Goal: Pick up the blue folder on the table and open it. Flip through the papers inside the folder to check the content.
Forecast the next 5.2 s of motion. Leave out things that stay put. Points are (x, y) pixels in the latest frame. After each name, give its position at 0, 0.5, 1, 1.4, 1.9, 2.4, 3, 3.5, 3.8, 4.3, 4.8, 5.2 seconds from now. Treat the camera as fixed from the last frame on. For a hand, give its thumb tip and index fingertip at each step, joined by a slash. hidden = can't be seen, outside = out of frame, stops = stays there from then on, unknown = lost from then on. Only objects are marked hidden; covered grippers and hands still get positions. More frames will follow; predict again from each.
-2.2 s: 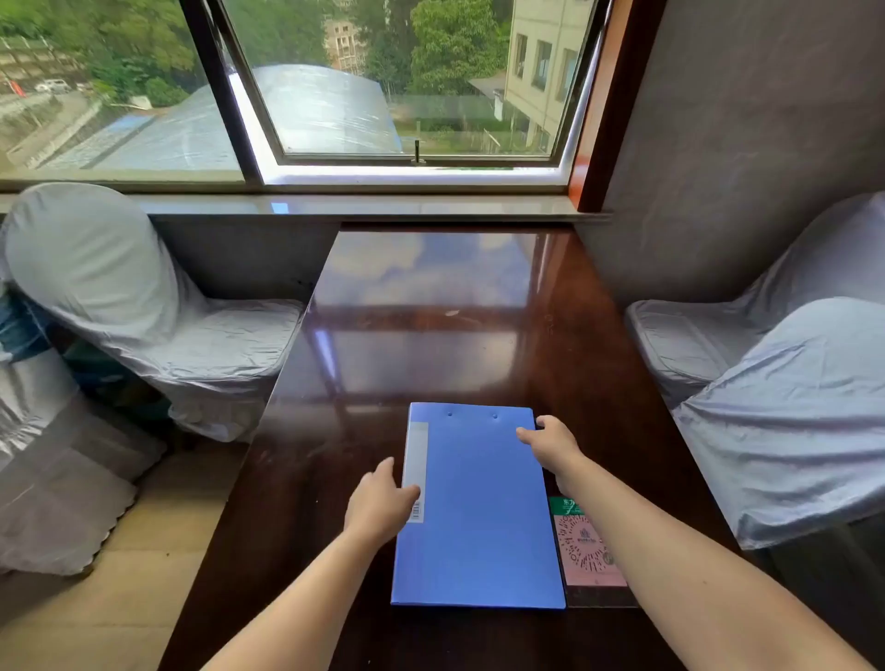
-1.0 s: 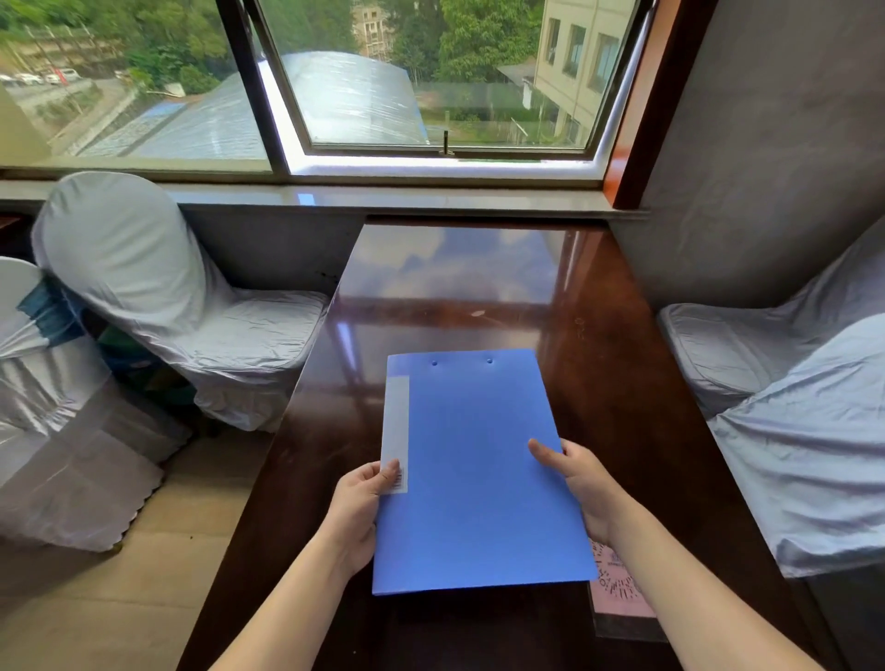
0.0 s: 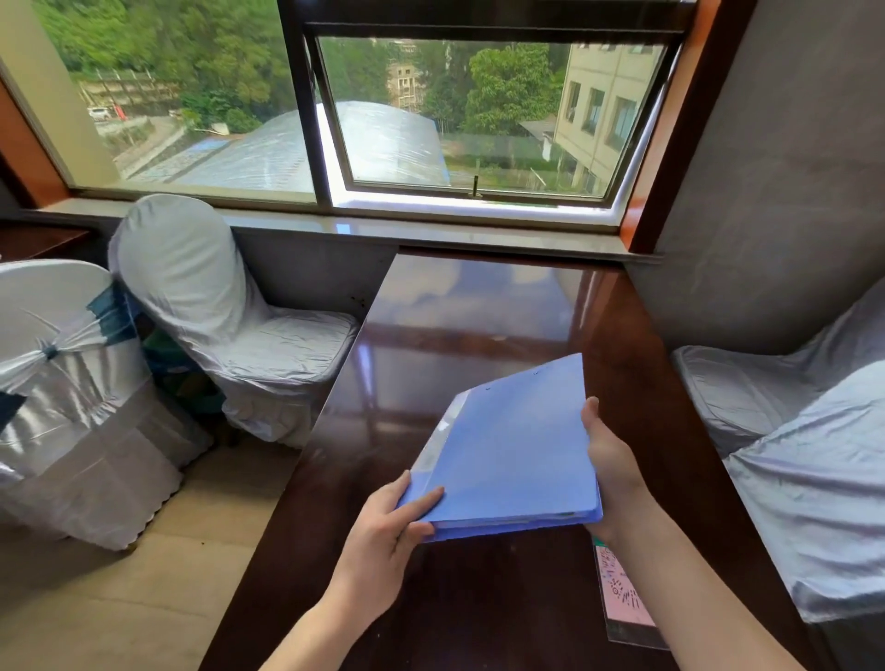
blue folder: (509, 452) (475, 449) (427, 431) (415, 412) (401, 405) (398, 391) (391, 392) (405, 395) (413, 400) (407, 393) stops
orange-bordered menu sheet: hidden (496, 449) (522, 407) (521, 391) (502, 384) (484, 363) (491, 356) (486, 352) (393, 364) (356, 387) (370, 382) (362, 382)
orange-bordered menu sheet: hidden hidden hidden hidden hidden (547, 334) (548, 461) (553, 380) (529, 384) (511, 368) (497, 367) (494, 368)
left hand: (427, 518)/(434, 488) (375, 479)/(394, 459) (397, 507)/(402, 472) (415, 519)/(420, 516) (409, 508)/(410, 482) (404, 505)/(412, 492) (402, 500)/(389, 464) (420, 507)/(408, 458) (427, 504)/(416, 443) (416, 498)/(399, 440) (426, 496)/(417, 446) (420, 495)/(407, 443)
right hand: (586, 402)/(531, 412) (546, 445)/(541, 422) (570, 393)/(562, 356) (583, 377)/(569, 366) (592, 436)/(592, 380) (569, 433)/(581, 384) (580, 407)/(587, 410) (478, 444)/(476, 367) (400, 481)/(396, 410) (525, 469)/(540, 423) (498, 469)/(530, 403) (482, 449)/(532, 369)

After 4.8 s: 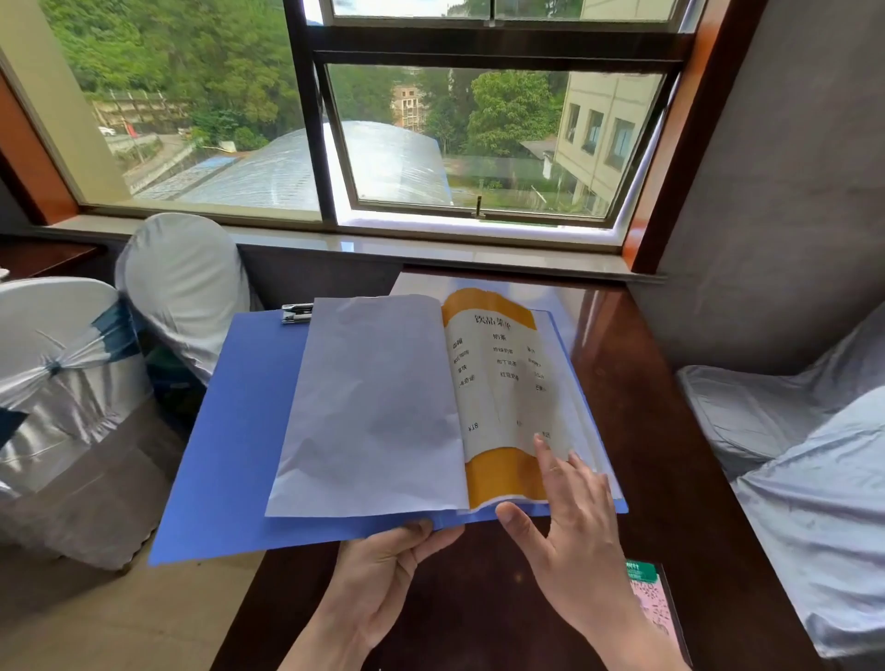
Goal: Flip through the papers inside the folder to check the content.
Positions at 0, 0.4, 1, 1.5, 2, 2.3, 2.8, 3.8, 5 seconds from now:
blue folder: (422, 422) (417, 420) (424, 423) (419, 423) (425, 433) (422, 434) (418, 431) (441, 431) (432, 441)
orange-bordered menu sheet: (376, 408) (368, 407) (357, 413) hidden hidden hidden hidden hidden hidden
orange-bordered menu sheet: (505, 394) (501, 395) (417, 388) (366, 414) (382, 418) (377, 420) (375, 417) hidden hidden
white sheet with drink pictures on one side: hidden hidden (542, 413) (529, 400) (527, 408) (502, 401) (519, 411) (402, 411) (378, 422)
left hand: (432, 527)/(423, 474) (425, 526)/(412, 470) (449, 532)/(434, 466) (425, 540)/(411, 476) (435, 543)/(426, 482) (434, 546)/(416, 477) (431, 544)/(415, 478) (446, 546)/(423, 465) (403, 566)/(388, 477)
right hand: (507, 502)/(538, 431) (490, 480)/(540, 397) (395, 505)/(425, 397) (519, 477)/(527, 417) (534, 501)/(569, 429) (494, 482)/(548, 422) (558, 446)/(613, 412) (424, 455)/(429, 404) (617, 416)/(603, 412)

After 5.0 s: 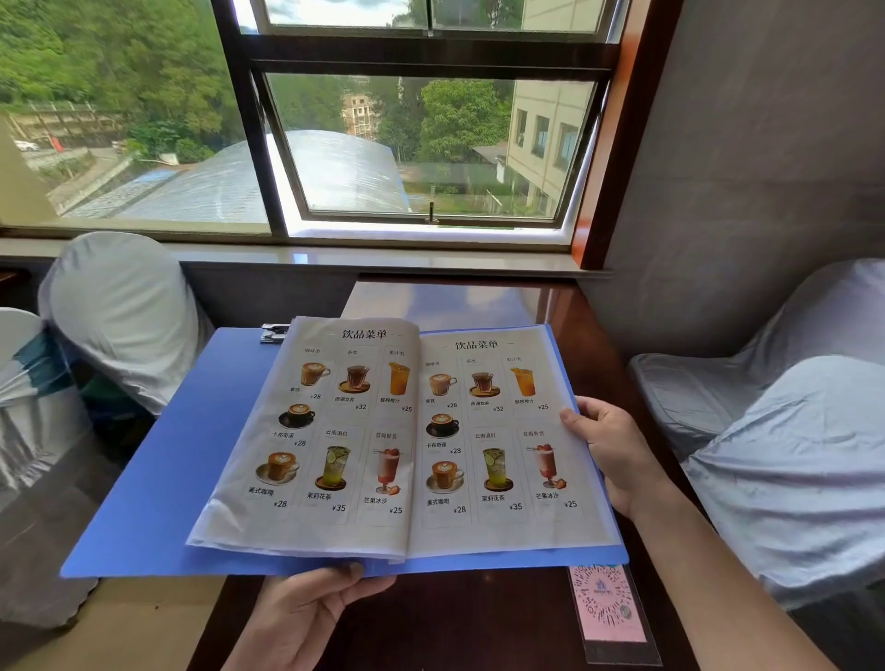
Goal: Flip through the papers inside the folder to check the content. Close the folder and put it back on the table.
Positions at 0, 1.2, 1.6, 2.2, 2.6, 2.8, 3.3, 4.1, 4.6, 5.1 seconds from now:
blue folder: (387, 450) (379, 460) (387, 468) (428, 475) (443, 474) (464, 468) (472, 474) (443, 491) (450, 499) (448, 515)
white sheet with drink pictures on one side: (329, 436) (322, 446) (331, 451) (365, 443) (388, 440) hidden hidden hidden hidden hidden
left hand: (362, 582)/(343, 492) (348, 588)/(336, 513) (312, 503)/(314, 467) (334, 549)/(368, 482) (352, 528)/(375, 481) (384, 536)/(394, 484) (432, 583)/(430, 517) (390, 516)/(400, 523) (400, 513)/(397, 518) (404, 529)/(397, 516)
right hand: (565, 409)/(553, 406) (548, 424)/(542, 404) (547, 430)/(540, 411) (551, 422)/(536, 415) (548, 417)/(528, 409) (541, 409)/(523, 402) (528, 402)/(517, 388) (493, 470)/(481, 446) (495, 497)/(495, 488) (500, 517)/(505, 500)

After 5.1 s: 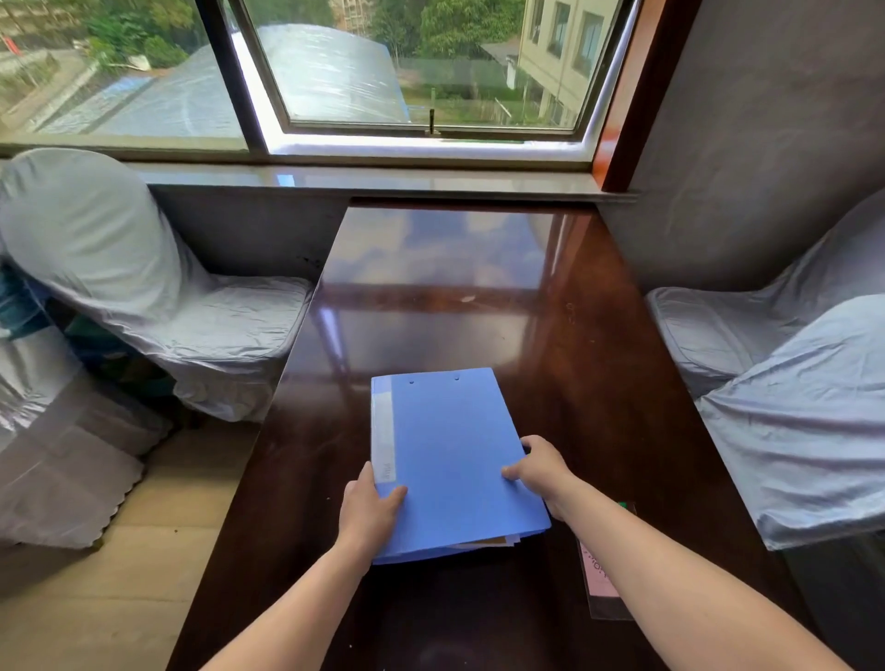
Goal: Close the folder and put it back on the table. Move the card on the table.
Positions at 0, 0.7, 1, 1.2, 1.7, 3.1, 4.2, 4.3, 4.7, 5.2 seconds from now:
blue folder: (449, 463) (446, 458) (447, 459) (461, 485) stops
left hand: (401, 488)/(394, 474) (398, 485)/(383, 452) (400, 488)/(389, 449) (400, 488)/(391, 455) (411, 500)/(401, 454) (465, 571)/(459, 503) (476, 594)/(468, 518) (476, 594)/(470, 519) (479, 595)/(473, 520) (483, 591)/(477, 518)
right hand: (505, 474)/(510, 456) (510, 479)/(525, 454) (513, 479)/(526, 456) (518, 476)/(524, 455) (527, 478)/(520, 461) (598, 559)/(602, 524) (601, 560)/(603, 531) (600, 560)/(602, 530) (595, 561)/(597, 532) (593, 561)/(594, 537)

